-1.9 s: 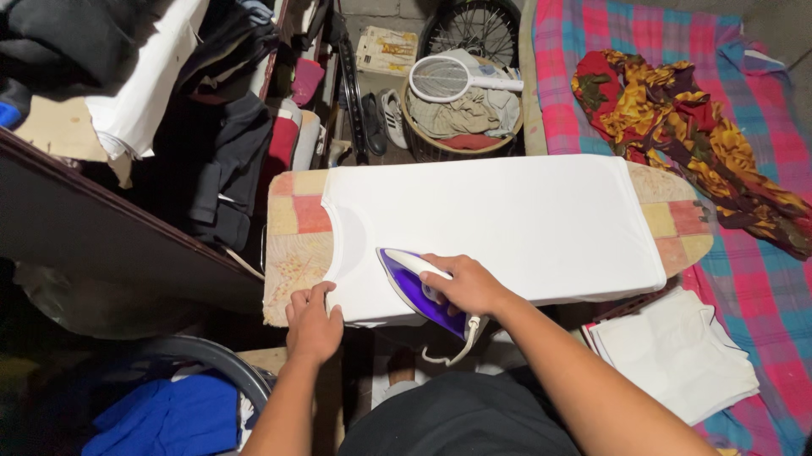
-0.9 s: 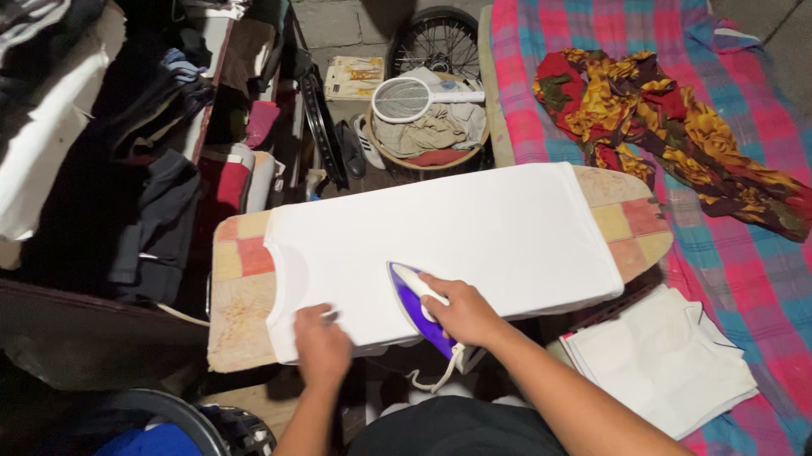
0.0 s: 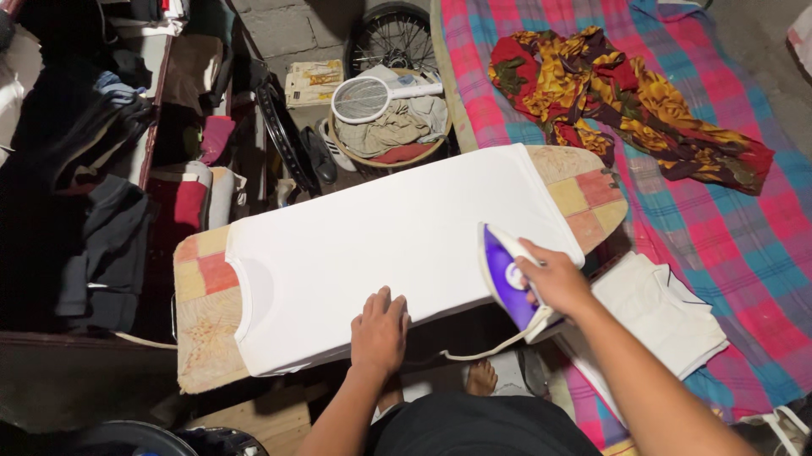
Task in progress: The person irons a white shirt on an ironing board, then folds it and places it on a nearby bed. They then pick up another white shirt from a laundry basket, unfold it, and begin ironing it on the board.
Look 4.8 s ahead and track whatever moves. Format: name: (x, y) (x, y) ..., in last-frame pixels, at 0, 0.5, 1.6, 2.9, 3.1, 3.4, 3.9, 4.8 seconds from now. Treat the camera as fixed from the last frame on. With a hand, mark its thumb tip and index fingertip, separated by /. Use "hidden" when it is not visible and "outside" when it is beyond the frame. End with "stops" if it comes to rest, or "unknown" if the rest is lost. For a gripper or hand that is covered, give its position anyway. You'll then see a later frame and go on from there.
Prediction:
purple and white clothes iron: (515, 279) (560, 278) (566, 278) (378, 270) (377, 269) (384, 271) (536, 233) (462, 181)
left hand: (406, 319)/(402, 301) (406, 323)/(400, 302) (406, 325)/(402, 304) (353, 323)/(349, 289) (352, 323)/(347, 290) (364, 307)/(363, 276) (411, 288)/(411, 258) (419, 260)/(410, 234)
right hand: (517, 262)/(519, 241) (572, 259)/(571, 242) (577, 261)/(578, 244) (372, 256)/(372, 234) (374, 257)/(371, 232) (384, 261)/(382, 238) (545, 220)/(545, 203) (453, 167)/(452, 154)

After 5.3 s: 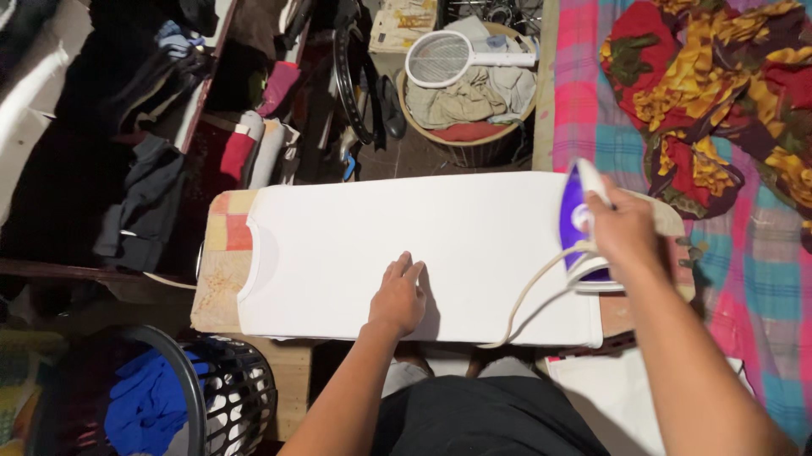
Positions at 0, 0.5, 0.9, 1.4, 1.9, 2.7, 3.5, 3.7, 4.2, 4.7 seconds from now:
purple and white clothes iron: (585, 222) (481, 244) (566, 248) (492, 258) (369, 267) (308, 227) (303, 228) (300, 226) (319, 220) (336, 225)
left hand: (416, 292)/(419, 264) (416, 293)/(418, 265) (418, 294)/(421, 270) (414, 287)/(417, 266) (294, 271)/(291, 254) (268, 245)/(264, 229) (277, 248)/(266, 224) (277, 249)/(264, 222) (279, 250)/(279, 228) (284, 250)/(283, 230)
right hand: (585, 195)/(592, 178) (473, 228)/(479, 207) (569, 233)/(577, 210) (487, 253)/(486, 223) (358, 266)/(357, 242) (303, 220)/(302, 210) (297, 220)/(301, 211) (292, 216)/(296, 206) (308, 201)/(321, 192) (323, 203)/(341, 192)

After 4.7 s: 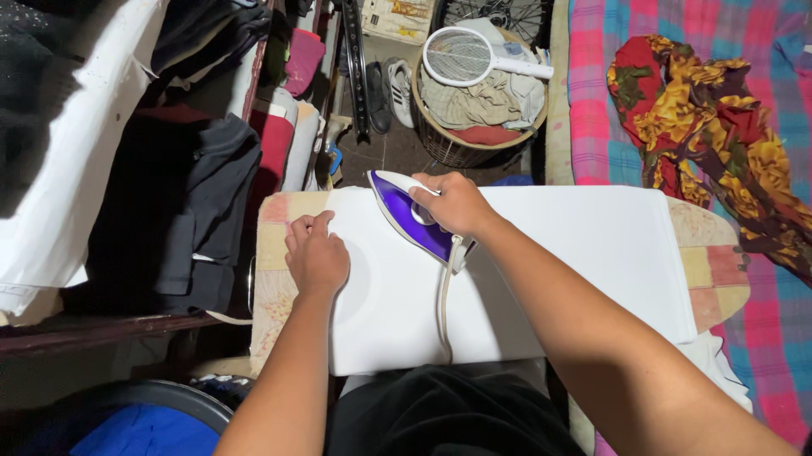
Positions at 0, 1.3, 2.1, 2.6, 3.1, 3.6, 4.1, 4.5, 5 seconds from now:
purple and white clothes iron: (417, 217) (418, 213) (394, 223) (386, 219) (388, 213) (389, 212) stops
right hand: (412, 192)/(418, 180) (413, 190)/(413, 177) (392, 215)/(391, 212) (381, 208)/(377, 196) (385, 197)/(383, 185) (382, 193)/(385, 185) (388, 189)/(395, 188) (386, 187)/(391, 177) (390, 195)/(393, 186)

